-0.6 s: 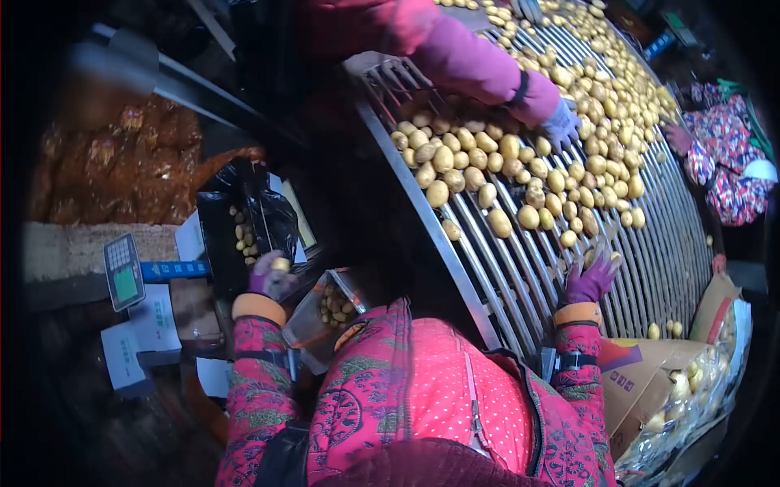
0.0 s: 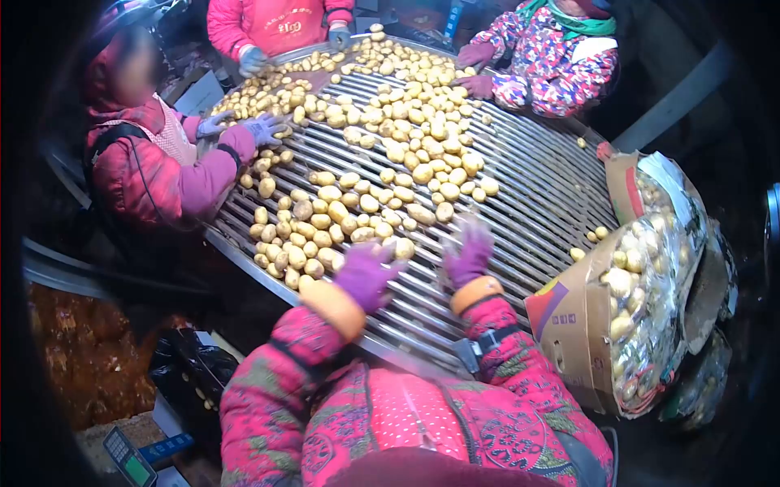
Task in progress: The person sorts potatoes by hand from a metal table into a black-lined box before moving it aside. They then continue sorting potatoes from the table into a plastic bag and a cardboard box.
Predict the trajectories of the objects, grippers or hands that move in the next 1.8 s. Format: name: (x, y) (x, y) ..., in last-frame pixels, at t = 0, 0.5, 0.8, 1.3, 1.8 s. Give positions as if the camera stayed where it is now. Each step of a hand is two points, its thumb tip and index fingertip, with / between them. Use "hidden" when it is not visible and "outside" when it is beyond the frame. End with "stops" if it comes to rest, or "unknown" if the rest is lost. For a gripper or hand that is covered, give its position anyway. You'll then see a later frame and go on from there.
oval yellow potato: (403, 248) (369, 275) stops
bunch of small potatoes: (311, 222) (285, 184) (262, 176) (262, 146) (276, 155)
left hand: (391, 295)/(404, 265) (325, 222)/(333, 215) (290, 207)/(288, 197) (301, 173)/(296, 162) (432, 183)/(434, 167)
right hand: (442, 242)/(461, 219) (467, 250)/(479, 230) (467, 250)/(479, 229) (467, 249)/(479, 229) (458, 164)/(465, 147)

